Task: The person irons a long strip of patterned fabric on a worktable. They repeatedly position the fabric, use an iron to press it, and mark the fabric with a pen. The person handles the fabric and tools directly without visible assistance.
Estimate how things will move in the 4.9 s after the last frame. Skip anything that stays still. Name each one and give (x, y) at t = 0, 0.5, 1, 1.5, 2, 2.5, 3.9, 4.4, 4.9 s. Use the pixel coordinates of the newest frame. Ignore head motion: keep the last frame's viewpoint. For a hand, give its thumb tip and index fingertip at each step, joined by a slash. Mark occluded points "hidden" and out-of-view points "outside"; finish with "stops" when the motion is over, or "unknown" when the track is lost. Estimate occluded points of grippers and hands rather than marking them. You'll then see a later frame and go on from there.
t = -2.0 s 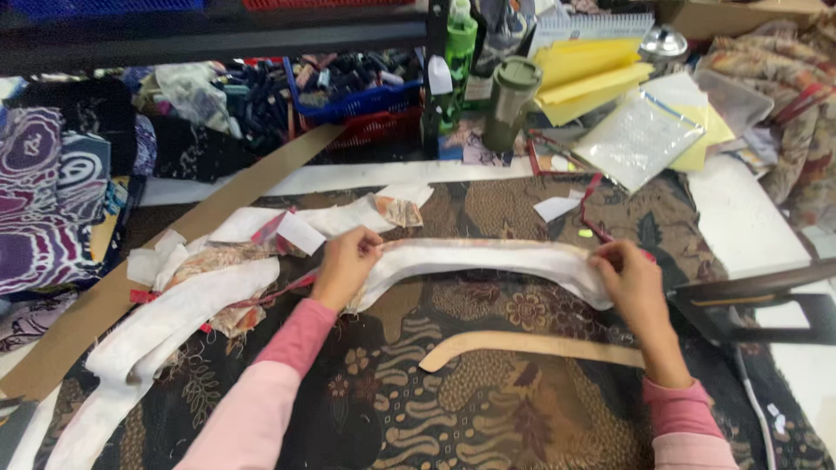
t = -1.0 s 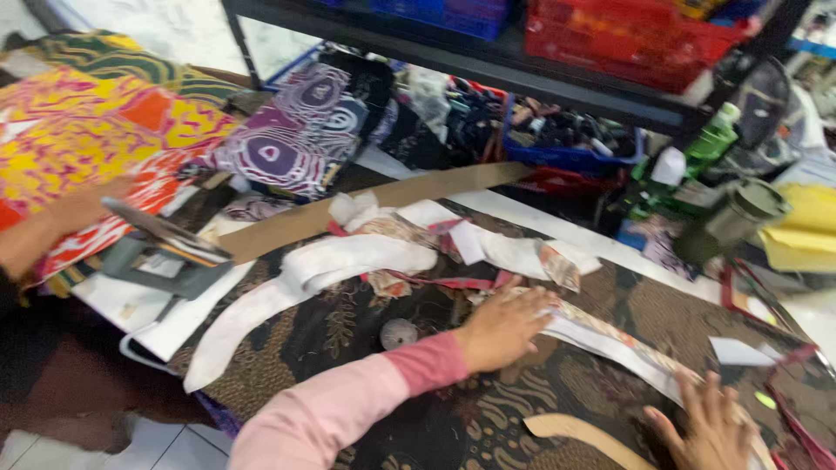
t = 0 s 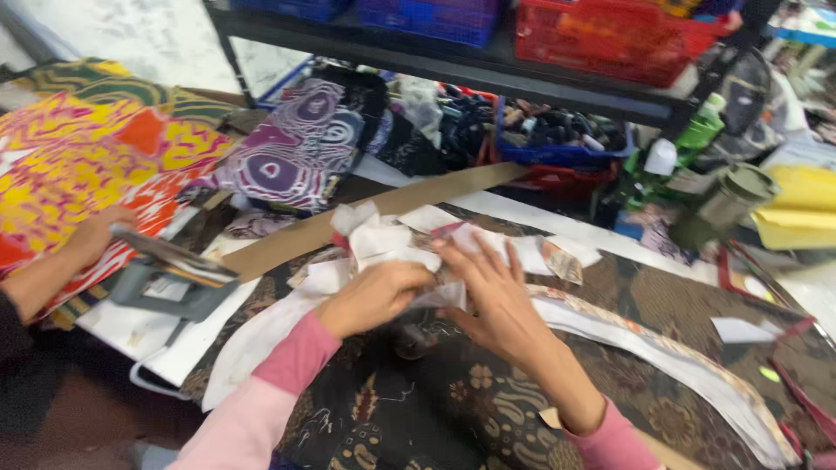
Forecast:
curved white-backed floral fabric strip: (388, 255) (571, 441) (614, 452) stops
curved cardboard template: (666, 453) (666, 453) outside (823, 437) (643, 451) (608, 452) (641, 456) (627, 461) (614, 469)
left hand: (415, 294)/(429, 286) (463, 425)/(471, 409) (506, 399)/(500, 381) (607, 400)/(605, 387) (498, 427)/(501, 416) outside/(551, 446) outside/(563, 452) outside/(562, 436) outside/(560, 436)
right hand: (443, 315)/(442, 246) outside outside outside outside outside outside outside outside

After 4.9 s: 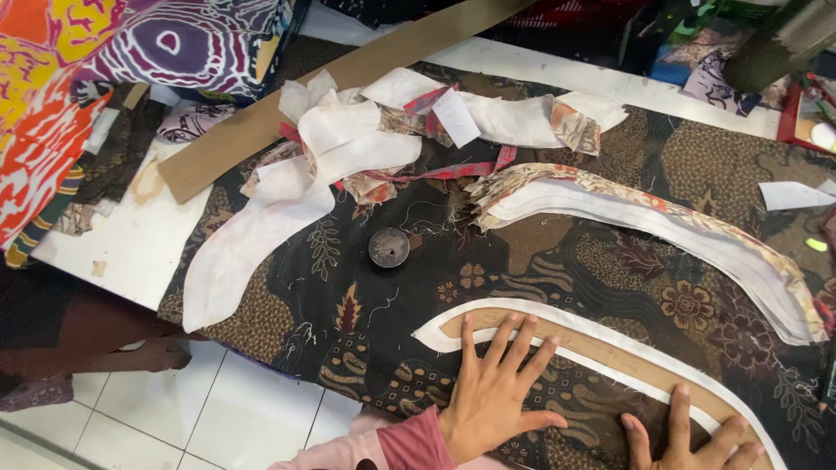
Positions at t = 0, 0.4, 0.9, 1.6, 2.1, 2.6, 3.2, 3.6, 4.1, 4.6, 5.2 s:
curved white-backed floral fabric strip: (614, 342) (614, 342) (614, 342) (614, 342) (614, 342) (626, 336) (738, 443) (755, 455) outside (651, 350) (636, 349)
curved cardboard template: (614, 356) (800, 459) stops
round dark metal weight: (389, 248) (389, 248) (384, 248) (561, 334) (563, 325) stops
left hand: (565, 427)/(552, 337) (568, 435)/(557, 346) (557, 393)/(545, 334) (558, 422)/(535, 348) (558, 425)/(549, 377) (750, 405)/(760, 404) (770, 433)/(789, 431) (782, 443)/(782, 443) (795, 463)/outside (791, 468)/outside outside
right hand: (629, 427)/(680, 403) (598, 389)/(655, 344) (375, 280)/(364, 236) (549, 358)/(570, 308) (715, 409)/(733, 397) outside outside outside outside outside outside

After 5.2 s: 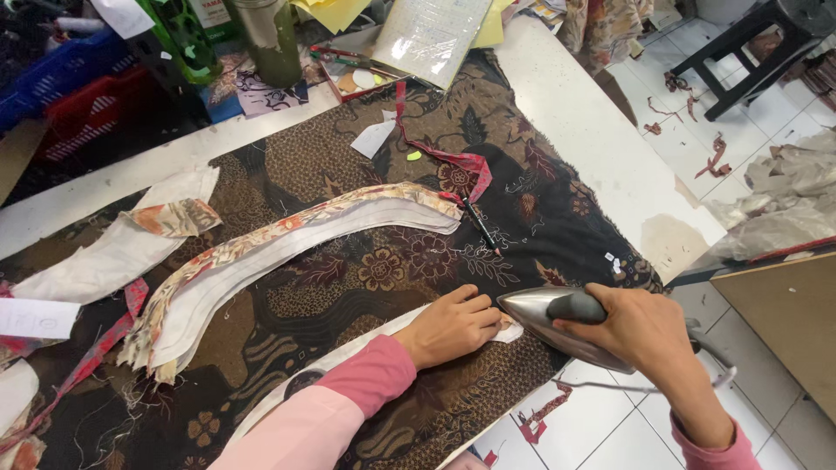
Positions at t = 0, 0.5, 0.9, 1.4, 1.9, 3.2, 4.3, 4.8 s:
curved white-backed floral fabric strip: (372, 337) (360, 340) (370, 340) (371, 339) (369, 341) (353, 346) (376, 355) (373, 357)
dark-handled electric iron: (568, 320) (555, 312) (557, 312) (568, 308) (550, 301) (518, 292) (495, 296) (469, 301)
left hand: (489, 329)/(493, 324) (453, 310)/(455, 300) (467, 312)/(467, 299) (469, 309)/(469, 310) (465, 313)/(470, 306) (427, 328)/(431, 319) (370, 363)/(372, 349) (367, 365)/(371, 347)
right hand: (557, 325)/(592, 313) (536, 325)/(548, 298) (540, 327)/(545, 293) (550, 315)/(567, 295) (530, 313)/(539, 284) (500, 307)/(515, 285) (468, 318)/(486, 290) (444, 327)/(459, 298)

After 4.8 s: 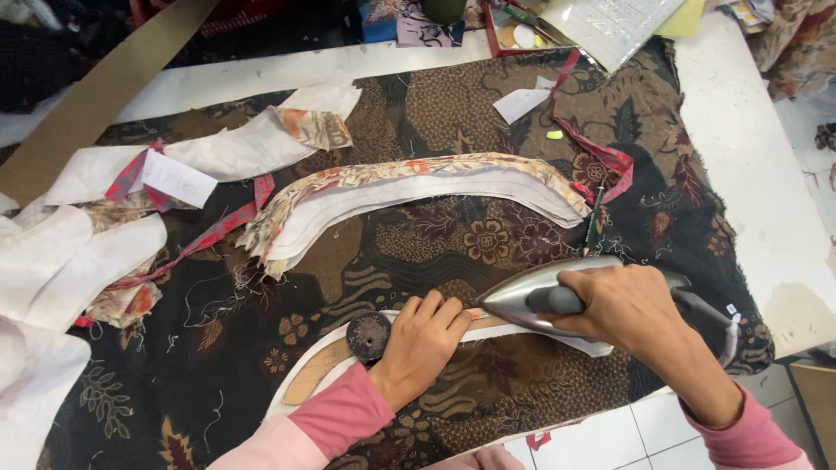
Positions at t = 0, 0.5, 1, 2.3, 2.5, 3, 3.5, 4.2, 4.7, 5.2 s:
curved white-backed floral fabric strip: (470, 324) (444, 329) (438, 332) (406, 339) (409, 341) (401, 345) (387, 351) (371, 357) (360, 355) (356, 357)
dark-handled electric iron: (555, 299) (544, 300) (519, 299) (484, 304) (470, 300) (458, 305) (429, 311) (399, 314) (373, 310) (357, 311)
left hand: (461, 329)/(469, 314) (432, 328)/(428, 325) (420, 335)/(426, 326) (372, 350)/(378, 326) (372, 353)/(377, 332) (345, 351)/(341, 343) (331, 358)/(326, 347) (309, 370)/(305, 357) (303, 374)/(295, 364) (288, 390)/(285, 374)
right hand: (546, 319)/(570, 296) (532, 323)/(553, 293) (511, 319)/(532, 290) (479, 329)/(495, 297) (466, 323)/(484, 290) (452, 327)/(476, 296) (424, 334)/(448, 303) (394, 343)/(414, 305) (366, 340)/(380, 297) (352, 342)/(363, 297)

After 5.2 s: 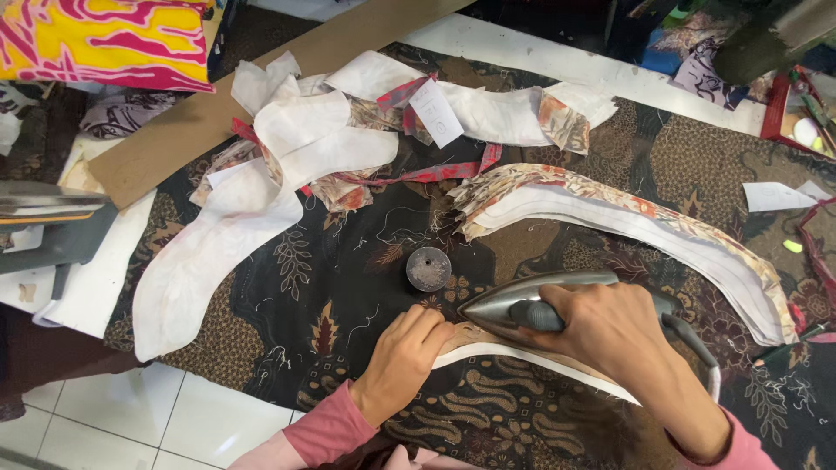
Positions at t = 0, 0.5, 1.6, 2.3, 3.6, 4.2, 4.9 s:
curved white-backed floral fabric strip: (522, 351) (525, 354) (530, 356) (629, 375) stops
dark-handled electric iron: (538, 311) (524, 310) (499, 303) (484, 312) outside outside outside
black marking pen: (780, 349) (780, 349) (780, 349) (780, 349) (780, 349) (828, 330) outside
left hand: (446, 342)/(451, 327) (433, 345)/(435, 336) (416, 369)/(423, 344) (387, 364)/(378, 352) (567, 322)/(593, 299) (790, 349)/(785, 332) outside
right hand: (523, 335)/(547, 300) (511, 342)/(532, 305) (501, 333)/(497, 300) (483, 344)/(483, 311) outside outside outside

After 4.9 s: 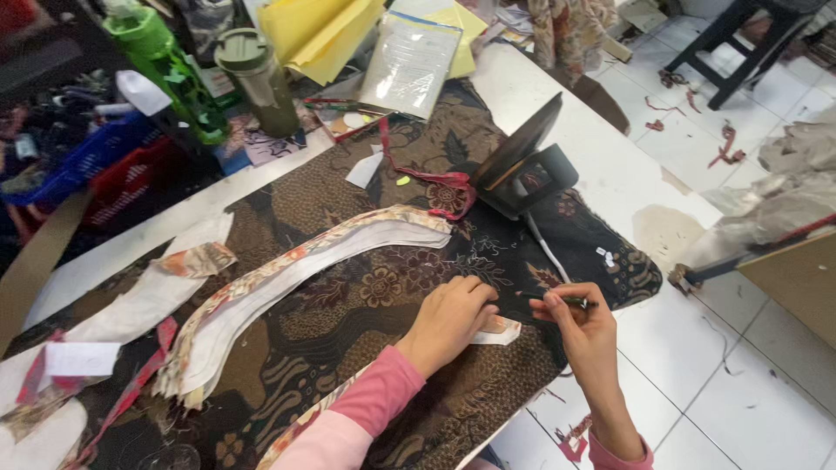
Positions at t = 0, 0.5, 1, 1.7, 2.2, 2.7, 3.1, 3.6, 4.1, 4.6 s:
black marking pen: (564, 300) (551, 348) (546, 344) (549, 352) (549, 349) (550, 351) (546, 350) (553, 343) stops
left hand: (494, 312)/(493, 303) (497, 334)/(509, 326) (500, 329)/(512, 322) (500, 327)/(511, 322) (501, 326)/(508, 324) (500, 326)/(509, 323) (501, 324)/(506, 322) (500, 323)/(506, 326) (502, 324)/(506, 328) (490, 322)/(492, 323)
right hand: (553, 298)/(553, 295) (536, 344)/(544, 339) (531, 340)/(542, 335) (528, 341)/(538, 336) (527, 339)/(536, 335) stops

